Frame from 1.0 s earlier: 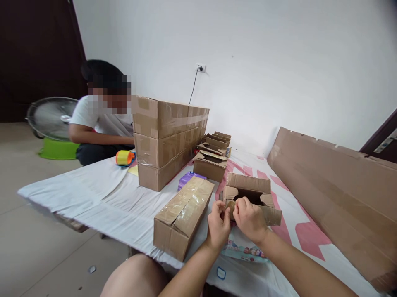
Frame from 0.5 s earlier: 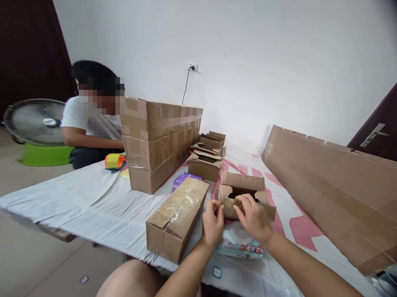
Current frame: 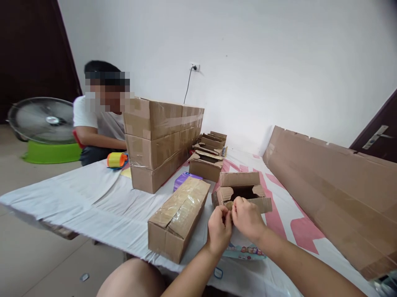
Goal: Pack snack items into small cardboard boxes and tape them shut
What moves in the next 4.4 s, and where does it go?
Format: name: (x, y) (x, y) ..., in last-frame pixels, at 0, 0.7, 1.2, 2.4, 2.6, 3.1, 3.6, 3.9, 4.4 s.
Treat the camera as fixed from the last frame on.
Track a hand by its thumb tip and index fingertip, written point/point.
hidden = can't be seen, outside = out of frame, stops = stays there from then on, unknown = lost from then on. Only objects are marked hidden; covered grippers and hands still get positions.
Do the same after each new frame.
small open cardboard box: (242, 194) (242, 195) (239, 191) (246, 195) (248, 196) (253, 196) (261, 201) stops
left hand: (227, 211)/(228, 215) (224, 206)/(226, 209) (231, 214)/(234, 210) (235, 208)/(233, 206) (232, 203)/(233, 207) (220, 196)/(226, 196) (228, 204)/(234, 208) (231, 213)/(231, 217) (234, 219)/(235, 223)
right hand: (237, 205)/(236, 207) (239, 205)/(237, 200) (241, 204)/(237, 208) (238, 202)/(239, 206) (238, 201)/(239, 205) (242, 200)/(244, 204) (246, 204)/(247, 211) stops

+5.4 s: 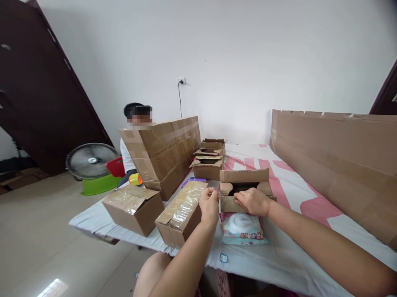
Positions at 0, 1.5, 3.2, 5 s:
left hand: (217, 193)/(217, 194) (226, 202)/(228, 206) (242, 242)/(235, 237) (255, 271)/(259, 274)
right hand: (236, 201)/(237, 200) (232, 202)/(237, 201) (245, 243)/(243, 248) unknown

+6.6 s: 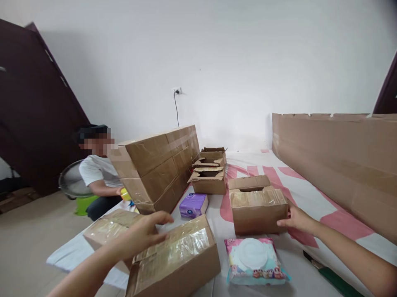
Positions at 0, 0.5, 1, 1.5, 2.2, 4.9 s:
small open cardboard box: (258, 207) (252, 205) (225, 202) (205, 194) (202, 177) (197, 179)
long taped cardboard box: (175, 261) (193, 222) stops
wet wipes pack: (255, 260) (255, 260) (255, 260) (255, 260) (255, 260) (192, 197)
purple tissue pack: (194, 205) (201, 203) hidden hidden hidden hidden
left hand: (166, 235)/(174, 224) (196, 213)/(202, 189) unknown
right hand: (277, 221)/(273, 197) (271, 219)/(268, 209) (242, 217)/(241, 206) (232, 218)/(230, 213) (262, 224)/(259, 230) (234, 236)/(233, 238)

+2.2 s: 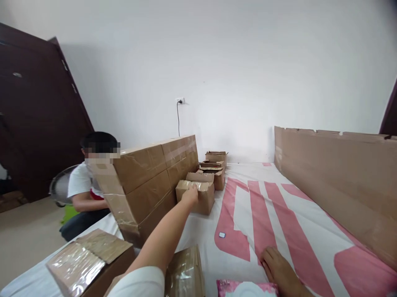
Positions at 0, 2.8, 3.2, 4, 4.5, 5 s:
long taped cardboard box: (181, 276) (181, 276) outside outside outside outside
wet wipes pack: (246, 290) (185, 216) stops
left hand: (202, 196)/(200, 191) (178, 232)/(181, 217) outside/(164, 261) outside outside outside
right hand: (264, 258)/(261, 265) (230, 274)/(228, 276) (229, 295)/(226, 291) outside outside/(231, 288) outside

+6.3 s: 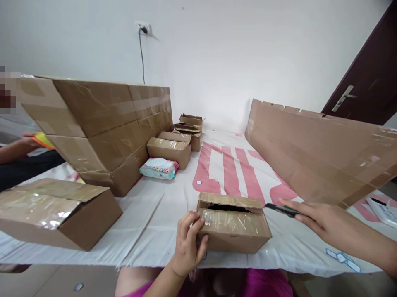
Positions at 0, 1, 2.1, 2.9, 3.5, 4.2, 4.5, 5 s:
long taped cardboard box: (233, 223) (241, 223) (231, 235) (228, 249) (229, 235) (231, 225) stops
green utility knife: (285, 211) hidden (287, 242) stops
left hand: (202, 233)/(203, 221) (185, 224)/(189, 225) (200, 224)/(204, 222) (198, 231)/(203, 228) (201, 214)/(204, 211) (201, 207)/(205, 204) stops
right hand: (297, 211)/(284, 198) (290, 223)/(277, 232) (258, 265)/(252, 261) (231, 238)/(223, 228) (233, 222)/(231, 212) (229, 217)/(223, 202) (235, 220)/(231, 205) (241, 215)/(238, 209)

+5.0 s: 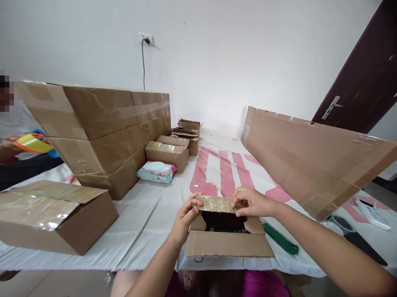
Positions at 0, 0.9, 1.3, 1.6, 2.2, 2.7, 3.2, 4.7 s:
green utility knife: (279, 238) (279, 238) (282, 240) (273, 217) (252, 202) (248, 200) (242, 197) (238, 215)
left hand: (199, 208)/(201, 206) (199, 208)/(201, 207) (199, 208)/(201, 207) (200, 215)/(210, 196) (204, 206)/(211, 202) stops
right hand: (236, 216)/(234, 210) (234, 207)/(235, 213) (266, 226)/(262, 215) (278, 224)/(267, 211) (254, 202)/(242, 197) (251, 199)/(239, 198) (247, 194)/(236, 194) (242, 211)/(230, 212)

